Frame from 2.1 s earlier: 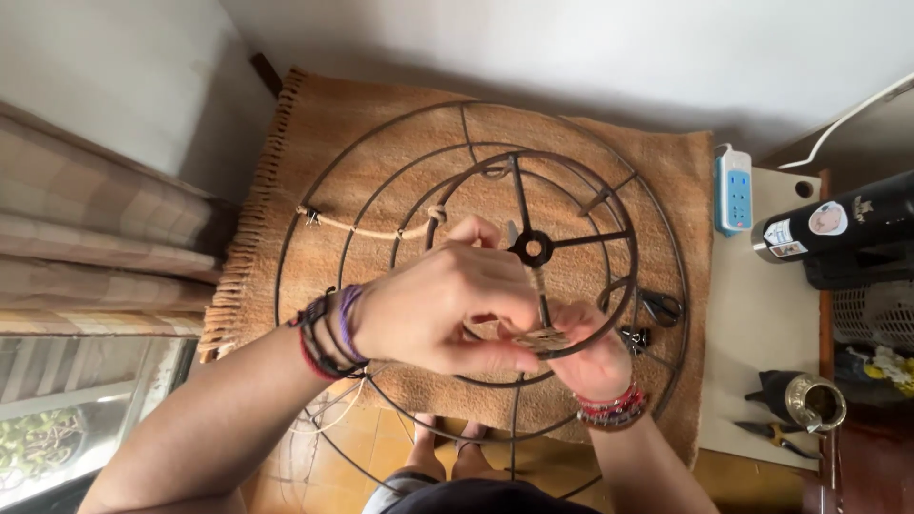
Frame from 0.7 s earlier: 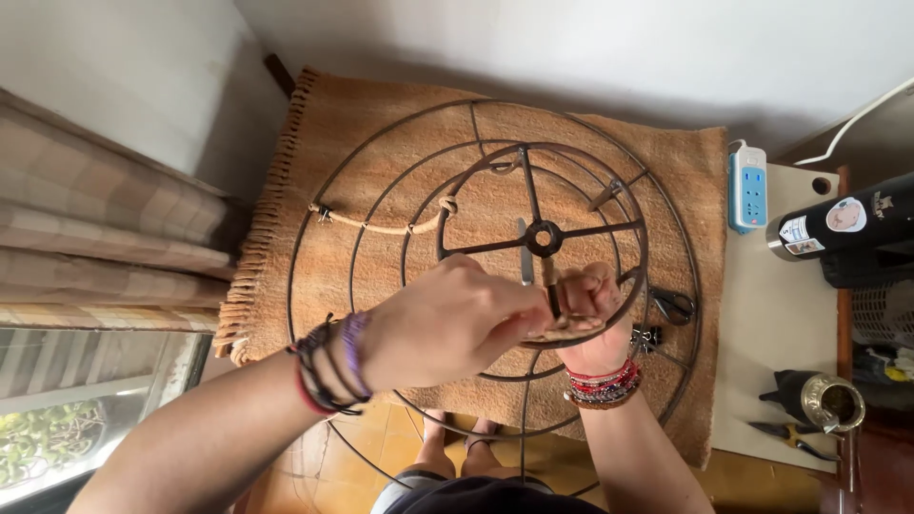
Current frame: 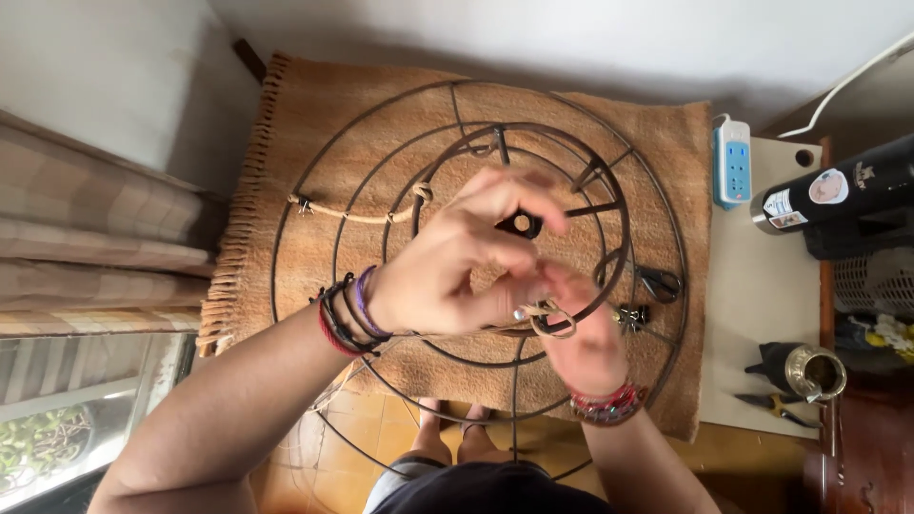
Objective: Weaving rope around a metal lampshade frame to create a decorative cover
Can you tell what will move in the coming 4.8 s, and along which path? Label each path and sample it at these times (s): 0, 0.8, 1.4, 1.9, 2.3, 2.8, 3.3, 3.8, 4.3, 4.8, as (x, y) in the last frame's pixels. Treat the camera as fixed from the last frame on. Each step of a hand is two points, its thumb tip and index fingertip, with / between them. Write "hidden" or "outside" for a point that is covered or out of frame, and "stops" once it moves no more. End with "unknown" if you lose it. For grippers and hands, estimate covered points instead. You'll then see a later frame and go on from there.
long tan rope strand: (547, 317) (541, 318) (528, 318) (529, 321) (534, 320) (541, 323) (535, 317) stops
black binder clip: hidden hidden (636, 319) (632, 323) (661, 290) (570, 339) (533, 267) (542, 269) (542, 269) (529, 271)
left hand: (543, 293)/(532, 301) (515, 329)/(504, 327) (502, 324)/(487, 319) (499, 322)/(485, 320) (503, 325)/(492, 321) (509, 320)/(500, 319) (503, 325)/(498, 325) (505, 334)/(494, 328) (506, 327)/(500, 326) (504, 329)/(503, 328)
right hand: (561, 342)/(550, 294) (520, 348)/(531, 319) (640, 334)/(636, 321) (651, 325)/(637, 318) (659, 299)/(658, 297) (580, 351)/(579, 349) (541, 274)/(538, 273) (559, 266)/(541, 260) (557, 265)/(543, 265) (566, 258)/(519, 252)

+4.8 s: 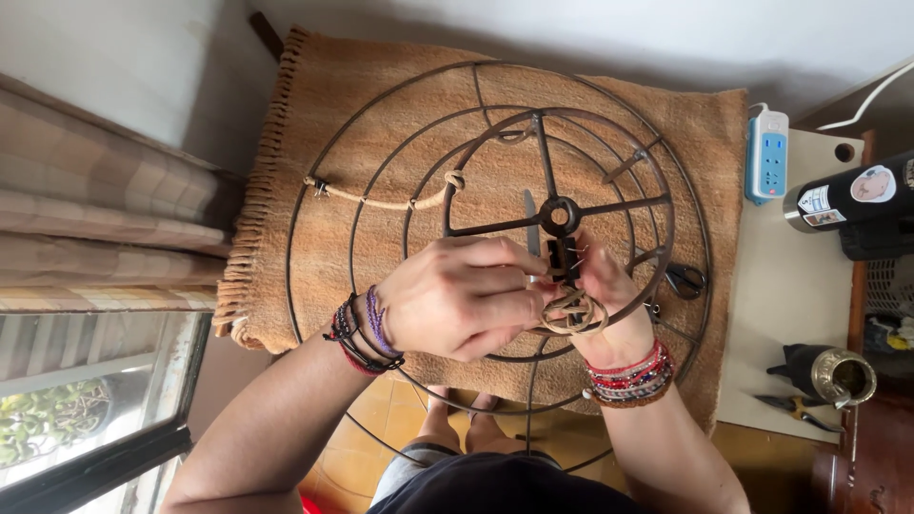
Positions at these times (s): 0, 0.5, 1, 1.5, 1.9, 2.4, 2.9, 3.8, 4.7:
long tan rope strand: (573, 311) (562, 307) (568, 304) (576, 292) (583, 294) (459, 280) (570, 319) (583, 320) (584, 301)
left hand: (542, 319)/(537, 318) (470, 337)/(453, 292) (467, 266)/(462, 262) (479, 242)/(478, 263) (518, 290)/(509, 279) (648, 284)/(636, 259) (645, 392)/(627, 360) (581, 416)/(551, 395) (478, 360)/(468, 349)
right hand: (601, 245)/(550, 237) (596, 336)/(584, 325) (636, 316)/(640, 309) (583, 311)/(579, 291) (616, 296)/(599, 276) (623, 299)/(645, 255) (679, 339)/(617, 345) (710, 327)/(683, 344) (816, 263)/(820, 248)

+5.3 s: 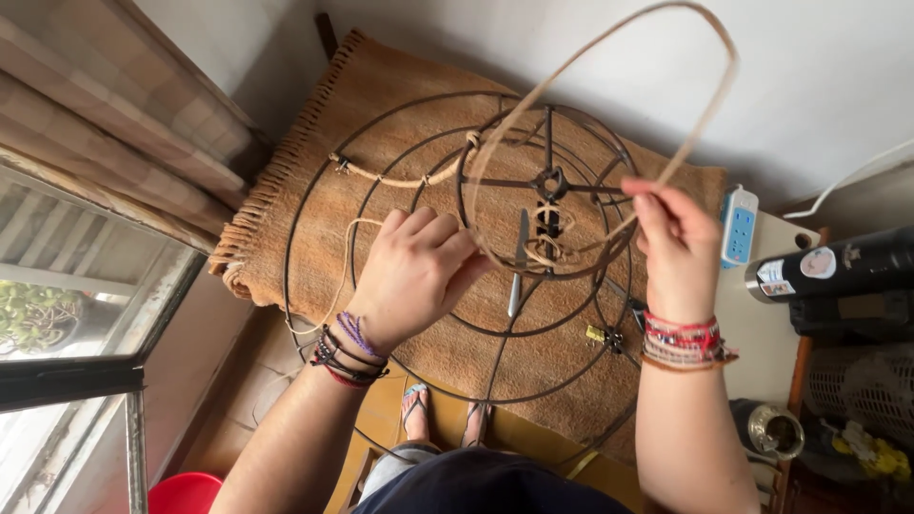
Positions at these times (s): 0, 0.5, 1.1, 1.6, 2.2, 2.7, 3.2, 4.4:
long tan rope strand: (578, 254) (561, 265) (559, 266) (551, 254) (552, 263) (575, 266) (567, 249) (545, 274)
left hand: (492, 265)/(465, 260) (379, 316)/(394, 284) (518, 470)/(506, 432) (497, 391)/(479, 383) (628, 363)/(625, 403) (616, 378)/(629, 363) (451, 227)/(451, 204) (455, 267)/(431, 270)
right hand: (635, 199)/(627, 185) (577, 358)/(584, 340) (630, 374)/(632, 367) (615, 293)/(633, 270) (607, 378)/(590, 378) (843, 332)/(793, 367) (674, 262)/(742, 217) (682, 329)/(664, 312)

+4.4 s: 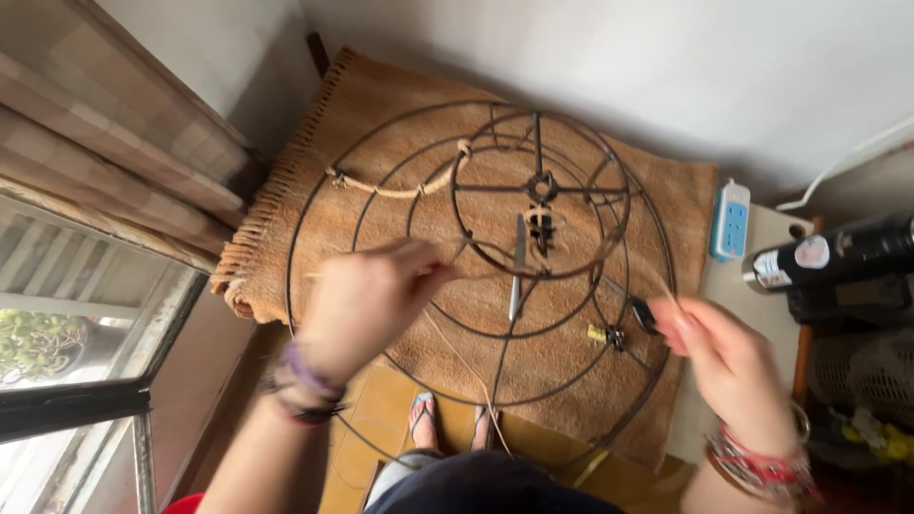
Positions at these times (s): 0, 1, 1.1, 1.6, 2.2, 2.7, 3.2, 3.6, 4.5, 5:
long tan rope strand: (543, 274) (541, 265) (556, 262) (551, 268) (548, 262) (560, 265) (556, 261) (555, 265) (557, 239) (545, 259)
left hand: (454, 271)/(432, 276) (617, 455)/(607, 455) (556, 423)/(570, 408) (656, 369)/(648, 387) (579, 352)/(580, 343) (461, 277)/(444, 276) (450, 274)/(443, 274) (448, 272)/(434, 273) (480, 264)/(448, 265) (504, 268)/(497, 254)
right hand: (680, 321)/(662, 305) (666, 309)/(596, 314) (693, 294)/(660, 308) (621, 316)/(591, 292) (629, 266)/(638, 274) (726, 254)/(722, 267) (740, 270)/(724, 279) (744, 261)/(741, 275) (674, 292)/(637, 314) (793, 408)/(723, 409)

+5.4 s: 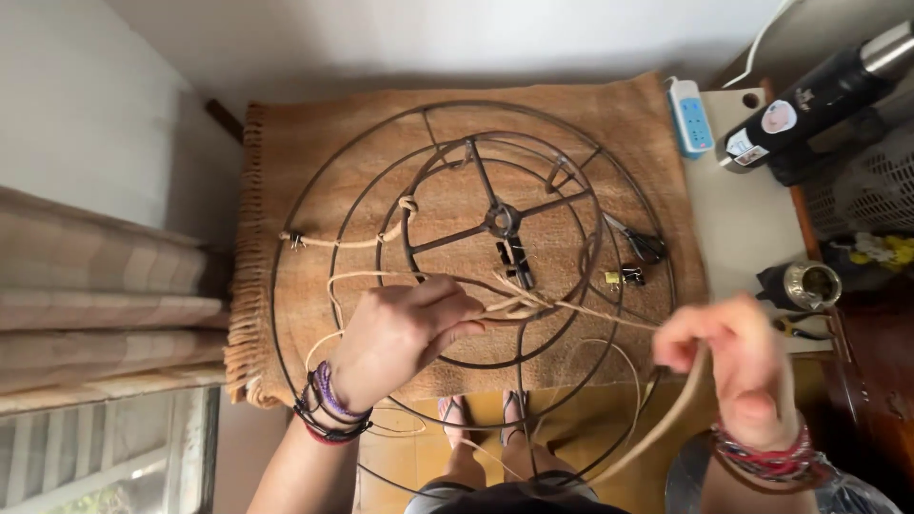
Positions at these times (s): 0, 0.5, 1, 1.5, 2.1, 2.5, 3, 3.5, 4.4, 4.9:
left hand: (486, 331)/(479, 317) (461, 334)/(441, 335) (471, 325)/(450, 333) (440, 326)/(409, 336) (437, 336)/(412, 351) (442, 322)/(415, 347) (494, 323)/(469, 334) (470, 319)/(438, 339) (474, 334)/(454, 339) (451, 335)/(420, 365)
right hand: (738, 375)/(697, 341) (612, 297)/(616, 287) (620, 281)/(632, 260) (671, 278)/(664, 283) (659, 278)/(663, 266) (685, 270)/(678, 275) (611, 296)/(604, 288) (631, 302)/(629, 295) (692, 285)/(676, 287) (682, 290)/(682, 286)

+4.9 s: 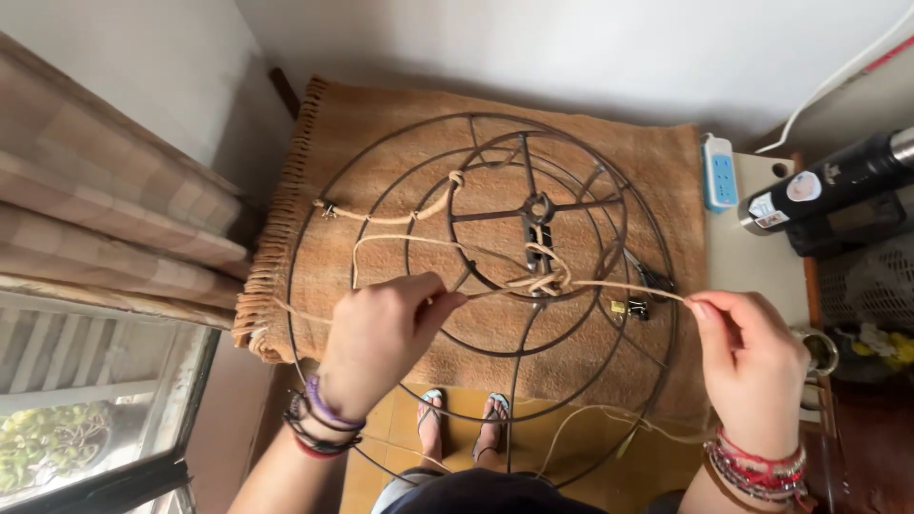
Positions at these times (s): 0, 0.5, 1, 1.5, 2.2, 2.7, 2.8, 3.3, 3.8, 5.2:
long tan rope strand: (547, 283) (546, 275) (547, 278) (541, 276) (427, 275) (571, 291) (563, 297) (560, 291) (566, 279) (540, 268)
left hand: (471, 295)/(437, 316) (510, 304)/(480, 313) (519, 295)/(500, 299) (478, 260)/(474, 253) (575, 302)/(564, 280) (578, 312)/(558, 307) (566, 312)/(548, 307) (520, 318)/(517, 291) (486, 350)/(488, 345) (563, 355)/(547, 329)
right hand: (688, 297)/(688, 295) (650, 296)/(657, 279) (631, 303)/(633, 275) (584, 321)/(567, 306) (565, 272)/(564, 262) (579, 314)/(589, 291) (568, 315)/(576, 312) (669, 324)/(660, 343) (702, 310)/(683, 328) (617, 299)/(649, 277)

